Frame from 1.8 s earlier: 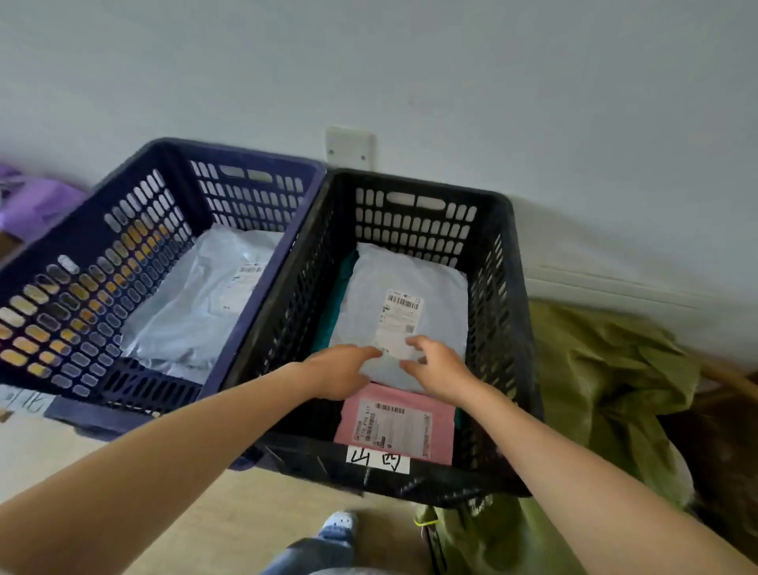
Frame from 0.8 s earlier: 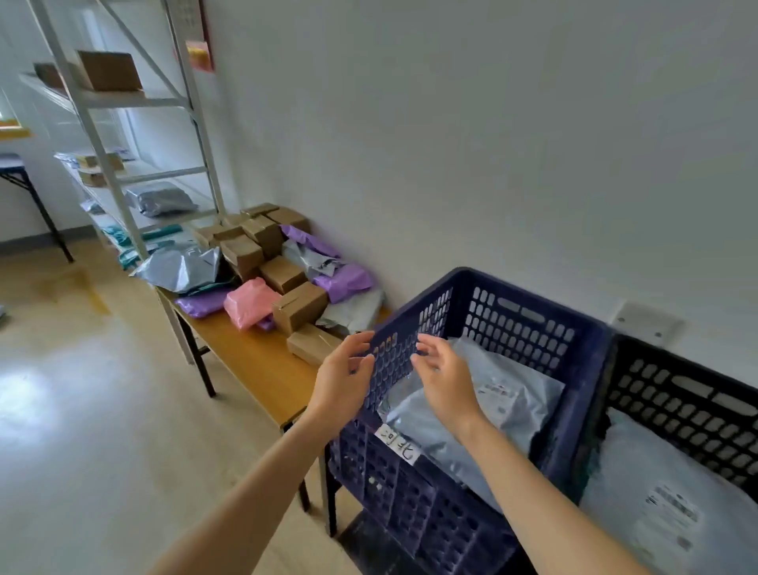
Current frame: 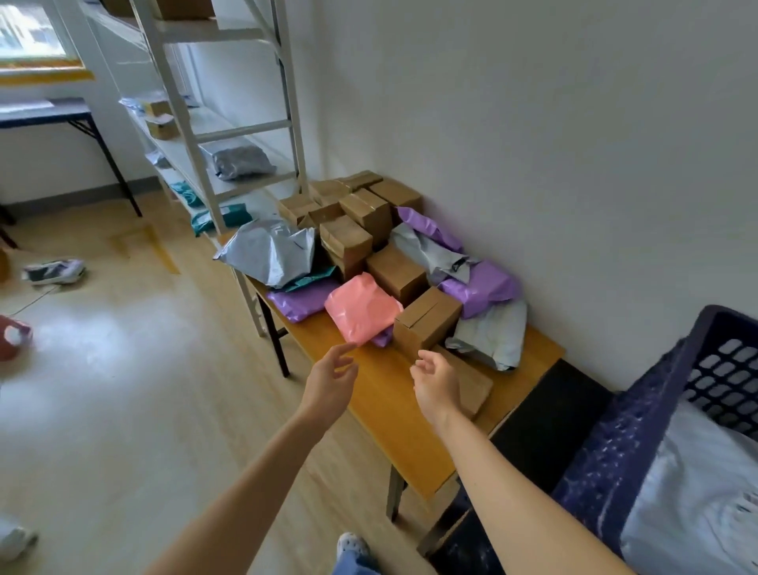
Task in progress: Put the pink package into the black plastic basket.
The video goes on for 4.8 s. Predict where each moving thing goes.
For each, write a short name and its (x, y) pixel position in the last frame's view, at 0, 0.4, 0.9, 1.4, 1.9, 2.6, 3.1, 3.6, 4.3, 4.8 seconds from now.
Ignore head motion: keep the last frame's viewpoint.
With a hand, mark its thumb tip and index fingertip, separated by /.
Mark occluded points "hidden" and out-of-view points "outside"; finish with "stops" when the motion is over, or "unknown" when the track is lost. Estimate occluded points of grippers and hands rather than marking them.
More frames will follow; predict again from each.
pink package: (362, 308) (362, 308) (362, 308) (351, 305) (359, 279) (365, 243) (367, 233) (401, 274) (547, 479) outside
left hand: (353, 359)/(355, 341) (331, 321)/(336, 311) (323, 305)/(342, 295) (319, 309)/(347, 302) (333, 282)/(345, 270) (347, 235)/(345, 234) (351, 218)/(351, 213) (387, 251)/(390, 244) (523, 417)/(538, 406) outside
right hand: (416, 363)/(419, 349) (381, 337)/(381, 331) (367, 326)/(378, 329) (369, 318)/(365, 322) (375, 269)/(373, 271) (383, 239)/(399, 239) (373, 238)/(397, 229) (400, 286)/(430, 282) (559, 566)/(629, 566) outside

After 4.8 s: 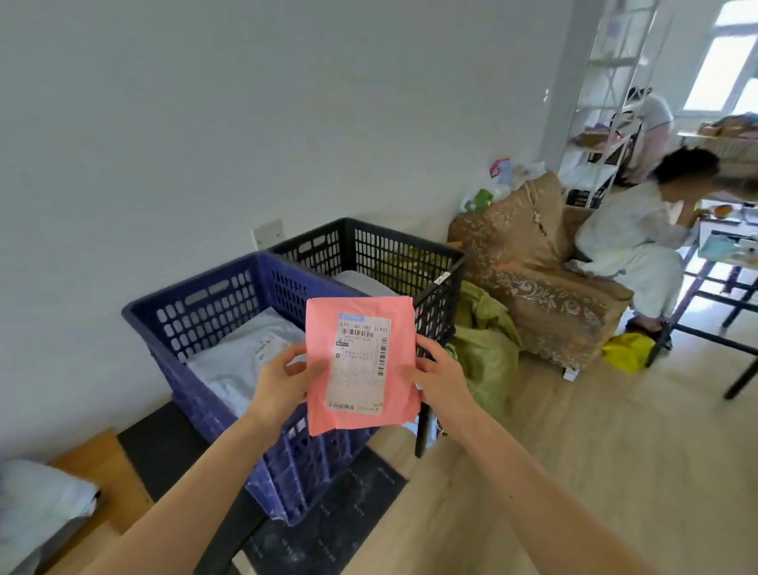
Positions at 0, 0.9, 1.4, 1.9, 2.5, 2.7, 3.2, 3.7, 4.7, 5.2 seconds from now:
pink package: (361, 363) (420, 252) (423, 236) (407, 240) (381, 243) (375, 244) (387, 282) (403, 314) (407, 322) (407, 319)
left hand: (324, 357)/(321, 349) (393, 257)/(387, 252) (384, 230)/(362, 219) (375, 227)/(371, 226) (346, 238)/(349, 237) (339, 244)/(342, 243) (358, 297)/(337, 287) (393, 320)/(366, 322) (400, 349)/(380, 327) (394, 334)/(380, 328)
right hand: (402, 374)/(405, 341) (436, 262)/(438, 241) (432, 244)/(424, 228) (412, 245)/(400, 229) (394, 249)/(387, 237) (392, 255)/(387, 243) (398, 284)/(385, 275) (408, 313)/(394, 308) (421, 328)/(384, 325) (401, 317)/(378, 313)

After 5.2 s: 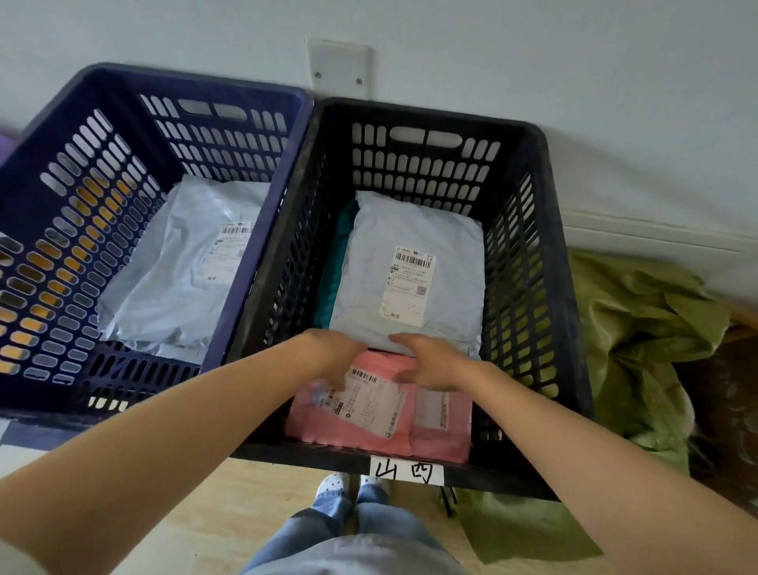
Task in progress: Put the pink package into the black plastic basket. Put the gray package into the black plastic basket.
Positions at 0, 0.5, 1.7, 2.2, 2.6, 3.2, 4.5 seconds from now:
left hand: (345, 386)/(362, 350) (377, 311)/(377, 275) outside outside outside outside outside
right hand: (392, 375)/(389, 329) (412, 297)/(419, 273) outside outside outside outside outside

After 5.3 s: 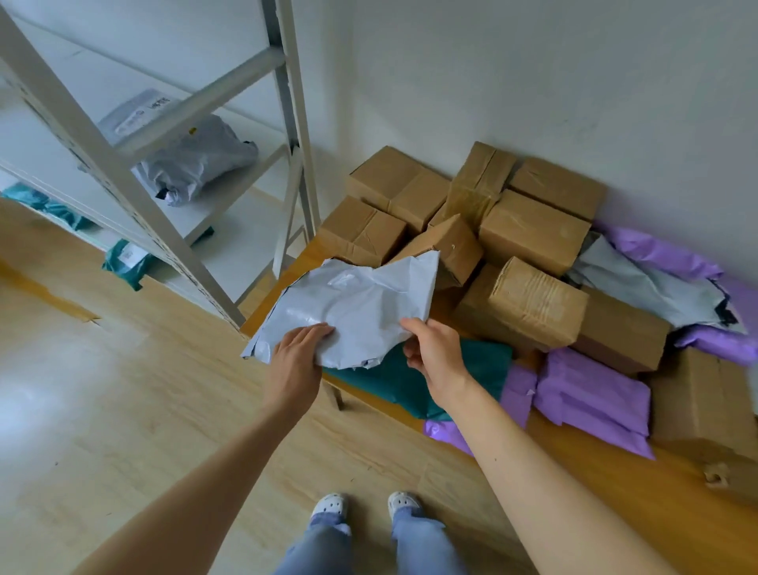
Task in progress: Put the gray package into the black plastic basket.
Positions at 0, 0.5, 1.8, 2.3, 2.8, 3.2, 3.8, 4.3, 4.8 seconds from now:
gray package: (346, 311) (343, 270) (439, 94) (512, 157) (634, 182) (602, 237) (551, 282) (545, 276) (570, 342)
left hand: (311, 358)/(328, 329) (286, 280)/(290, 291) (422, 122)/(414, 140) (518, 196)/(500, 177) (431, 310)/(442, 306) (401, 159)/(412, 174) (475, 215)/(478, 215) (476, 205)/(481, 195) (519, 248)/(532, 232)
right hand: (401, 319)/(398, 324) (399, 311)/(390, 302) (454, 262)/(429, 251) (528, 210)/(545, 208) (650, 212)/(672, 196) (720, 212)/(717, 188) (679, 278)/(677, 260) (638, 318)/(702, 270) (660, 401)/(749, 378)

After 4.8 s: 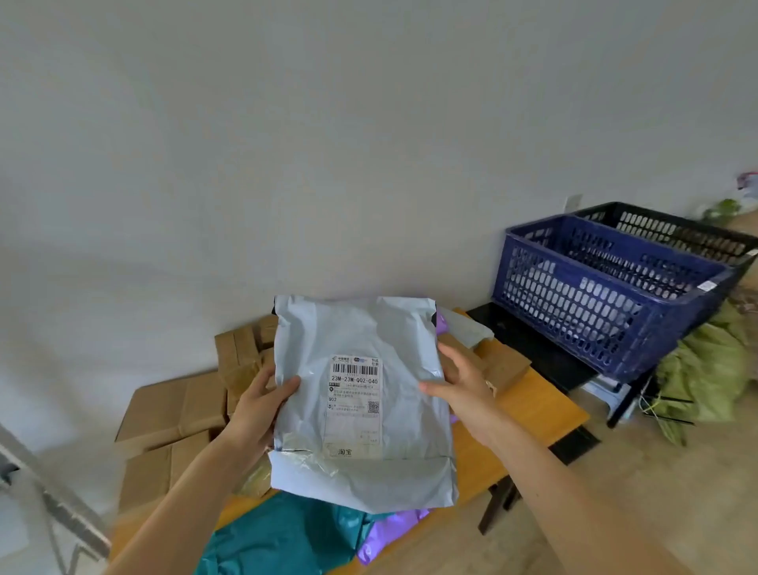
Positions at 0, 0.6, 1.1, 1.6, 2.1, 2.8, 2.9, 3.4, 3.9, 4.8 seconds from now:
gray package: (361, 401) (509, 423) (713, 415) outside outside outside outside (756, 201) (684, 218) (640, 247)
left hand: (298, 379)/(297, 365) (440, 387)/(438, 375) (623, 368)/(624, 359) (714, 322)/(713, 316) (715, 255)/(721, 252) outside/(732, 225) outside/(732, 222) (717, 206)/(686, 200) (651, 228)/(623, 224) (621, 249)/(600, 247)
right hand: (415, 386)/(428, 346) (568, 430)/(587, 388) outside outside outside outside outside (747, 205)/(740, 194) (680, 217)/(669, 207) (641, 249)/(630, 236)

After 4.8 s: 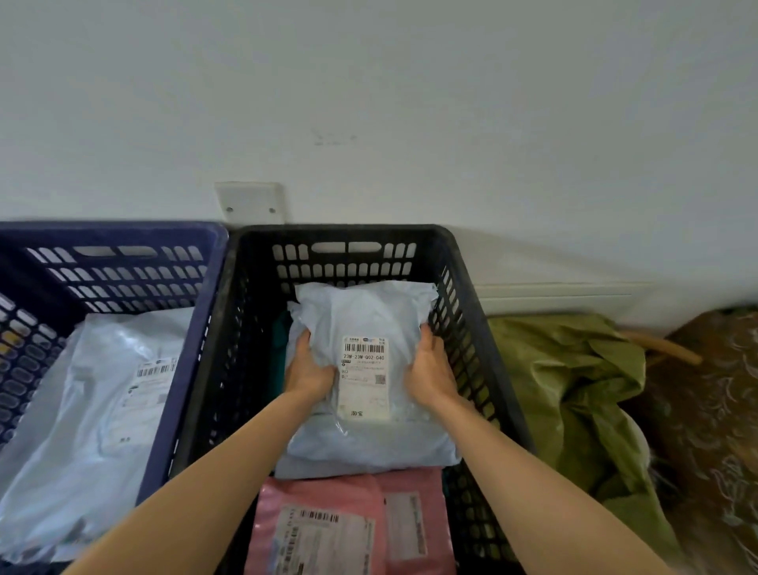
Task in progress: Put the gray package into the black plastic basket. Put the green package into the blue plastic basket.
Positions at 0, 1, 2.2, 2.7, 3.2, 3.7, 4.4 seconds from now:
gray package: (364, 370) (361, 365) (339, 424) (339, 424) hidden hidden hidden
left hand: (341, 351)/(319, 323) (358, 368)/(351, 338) (210, 311)/(200, 258) outside outside unknown
right hand: (412, 363)/(426, 320) (365, 360)/(373, 326) (253, 300)/(267, 255) outside outside outside outside

